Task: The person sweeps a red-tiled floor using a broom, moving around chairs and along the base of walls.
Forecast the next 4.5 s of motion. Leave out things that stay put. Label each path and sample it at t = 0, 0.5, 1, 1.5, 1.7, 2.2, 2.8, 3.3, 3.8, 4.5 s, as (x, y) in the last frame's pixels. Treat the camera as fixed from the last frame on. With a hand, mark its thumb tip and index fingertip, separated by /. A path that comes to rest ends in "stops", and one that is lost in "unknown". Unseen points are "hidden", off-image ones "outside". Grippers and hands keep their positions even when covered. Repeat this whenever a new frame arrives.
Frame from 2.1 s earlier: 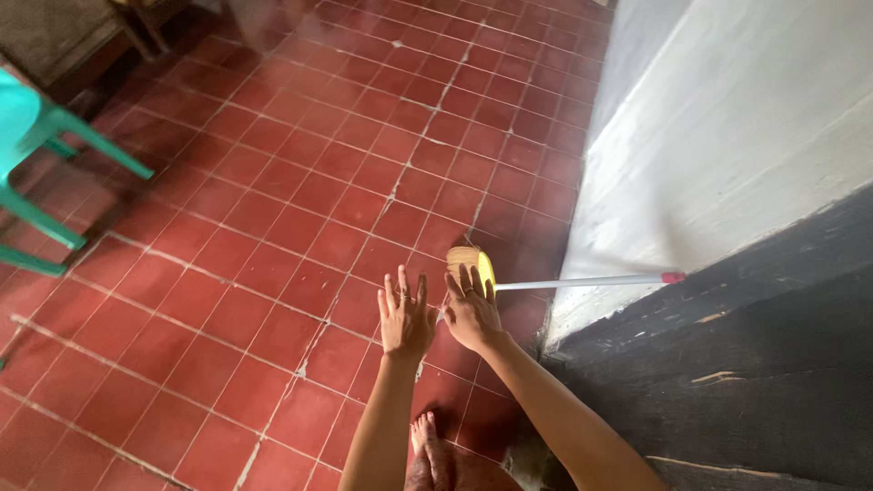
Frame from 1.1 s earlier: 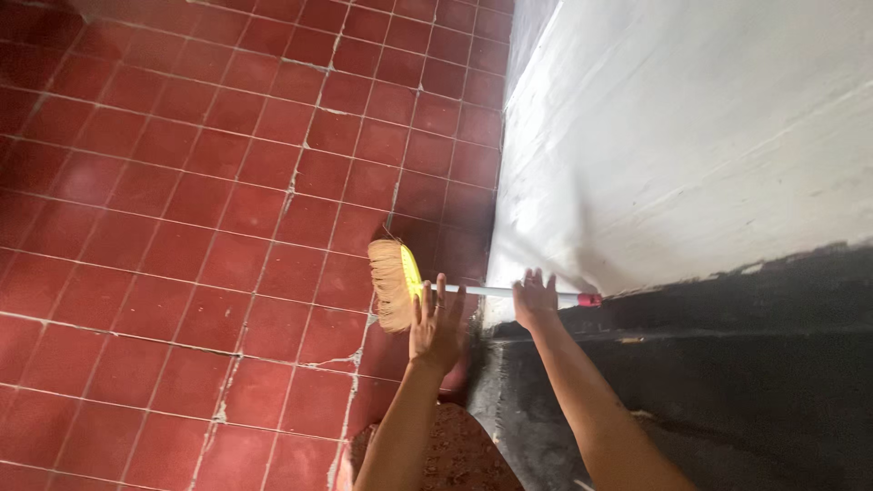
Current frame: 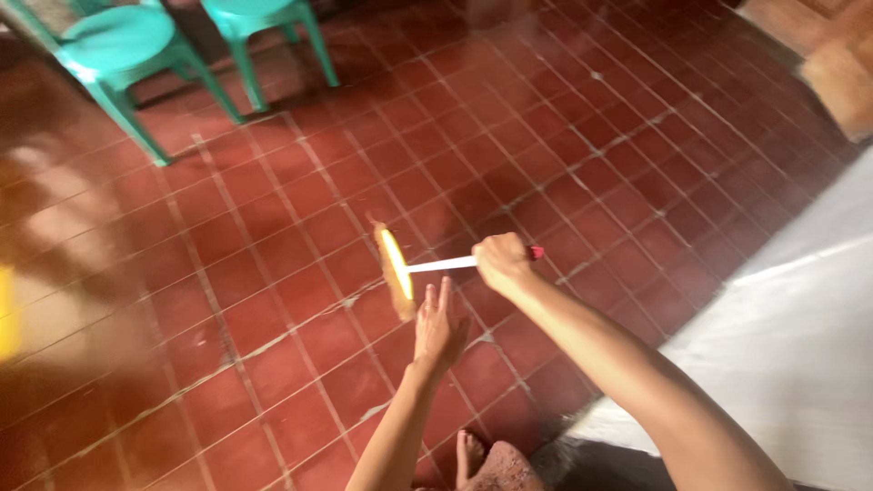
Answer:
broom with yellow head and white handle: (445, 265) (70, 416) outside outside outside outside outside outside outside outside
left hand: (467, 318)/(442, 277) (267, 360)/(233, 345) (132, 449)/(140, 451) outside outside outside outside outside outside outside
right hand: (491, 263)/(493, 264) (283, 333)/(284, 328) (94, 472)/(109, 457) outside outside outside outside outside outside outside

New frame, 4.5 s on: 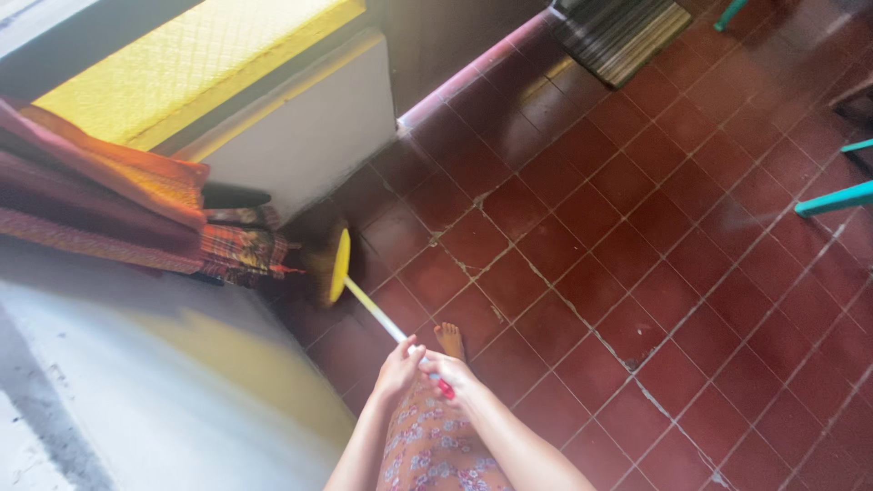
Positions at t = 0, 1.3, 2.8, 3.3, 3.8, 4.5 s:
broom with yellow head and white handle: (372, 308) (387, 365) (432, 388) (570, 371) (463, 253) (559, 260)
left hand: (422, 352)/(416, 340) (415, 404)/(404, 395) (489, 441)/(464, 432) (572, 466)/(570, 439) (449, 293)/(449, 276) (480, 242)/(483, 234)
right hand: (425, 366)/(416, 351) (448, 415)/(442, 403) (481, 449)/(473, 451) (560, 477)/(566, 444) (472, 297)/(471, 300) (534, 354)/(545, 336)

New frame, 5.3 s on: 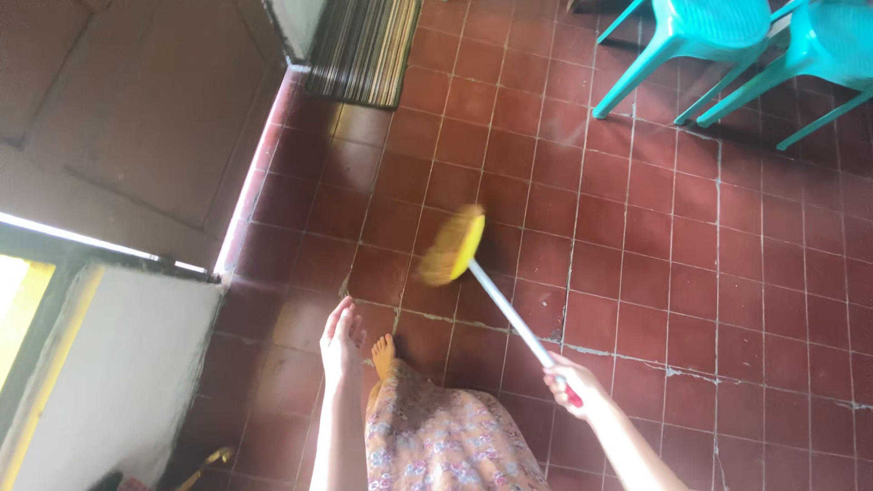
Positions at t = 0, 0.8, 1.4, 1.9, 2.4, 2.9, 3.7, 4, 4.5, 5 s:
broom with yellow head and white handle: (499, 300) (290, 240) (440, 165) (321, 119) (487, 134) (335, 32) (491, 79) outside (449, 14) outside
left hand: (347, 311)/(349, 299) (278, 213)/(281, 204) (317, 141)/(322, 136) (334, 99)/(338, 97) (366, 72)/(370, 72) (352, 39)/(357, 39) outside outside outside outside
right hand: (550, 372)/(548, 352) (317, 272)/(320, 269) (461, 236)/(472, 225) (356, 155)/(357, 153) (515, 184)/(522, 185) (383, 82)/(378, 82) (518, 118)/(525, 122) (466, 46)/(457, 45) (490, 44)/(485, 52) outside

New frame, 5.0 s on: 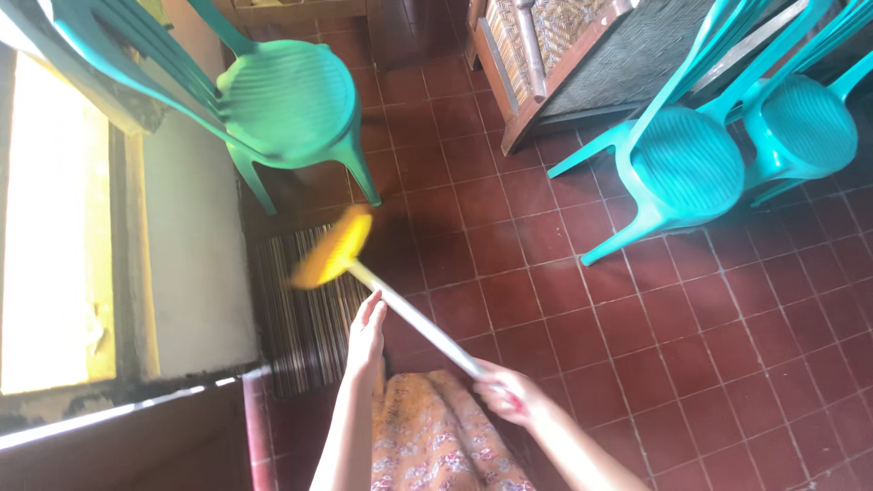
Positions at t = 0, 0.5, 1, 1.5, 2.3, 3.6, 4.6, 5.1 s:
broom with yellow head and white handle: (398, 303) (431, 258) (467, 179) (423, 154) (409, 123) (445, 242) (422, 306) (536, 384)
left hand: (381, 305)/(379, 291) (356, 236)/(355, 226) (373, 195)/(373, 189) (362, 143)/(362, 141) (399, 129)/(398, 125) (450, 223)/(449, 213) (440, 269)/(433, 254) (414, 305)/(410, 288)
right hand: (483, 376)/(464, 359) (490, 307)/(482, 301) (527, 268)/(519, 254) (465, 200)/(460, 199) (439, 165)/(436, 166) (453, 310)/(454, 295) (444, 380)/(446, 365) (518, 488)/(536, 466)

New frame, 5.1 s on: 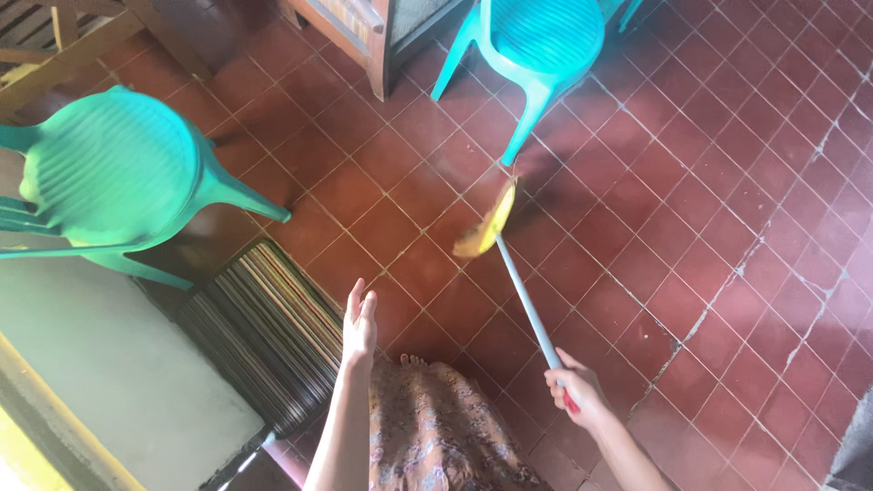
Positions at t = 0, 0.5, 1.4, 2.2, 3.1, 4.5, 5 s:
broom with yellow head and white handle: (518, 286) (370, 392) (438, 390) (577, 330) (514, 483) (598, 447) (670, 408)
left hand: (372, 296)/(361, 281) (363, 348)/(353, 331) (372, 413)/(355, 389) (431, 456)/(411, 434) outside outside outside
right hand: (548, 378)/(555, 350) (446, 436)/(432, 412) (540, 463)/(516, 431) (656, 398)/(645, 367) outside/(592, 486) (714, 475)/(687, 457) (796, 484)/(760, 440)

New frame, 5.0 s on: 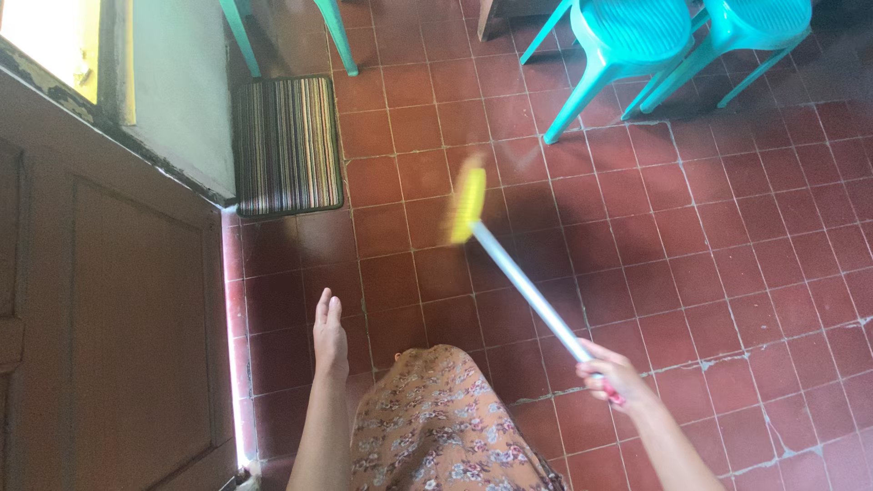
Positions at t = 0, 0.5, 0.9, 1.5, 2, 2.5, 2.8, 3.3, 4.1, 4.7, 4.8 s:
broom with yellow head and white handle: (518, 278) (362, 392) (541, 343) (420, 422) (503, 420) (597, 422) outside outside outside outside outside
left hand: (334, 300)/(328, 290) (330, 350)/(322, 335) (360, 374)/(353, 356) (379, 404)/(370, 383) (407, 455)/(396, 429) outside/(420, 467) outside outside outside outside outside
right hand: (580, 367)/(576, 340) (436, 421)/(423, 403) (606, 418)/(601, 403) outside/(481, 470) (590, 487)/(575, 473) outside outside outside outside outside outside

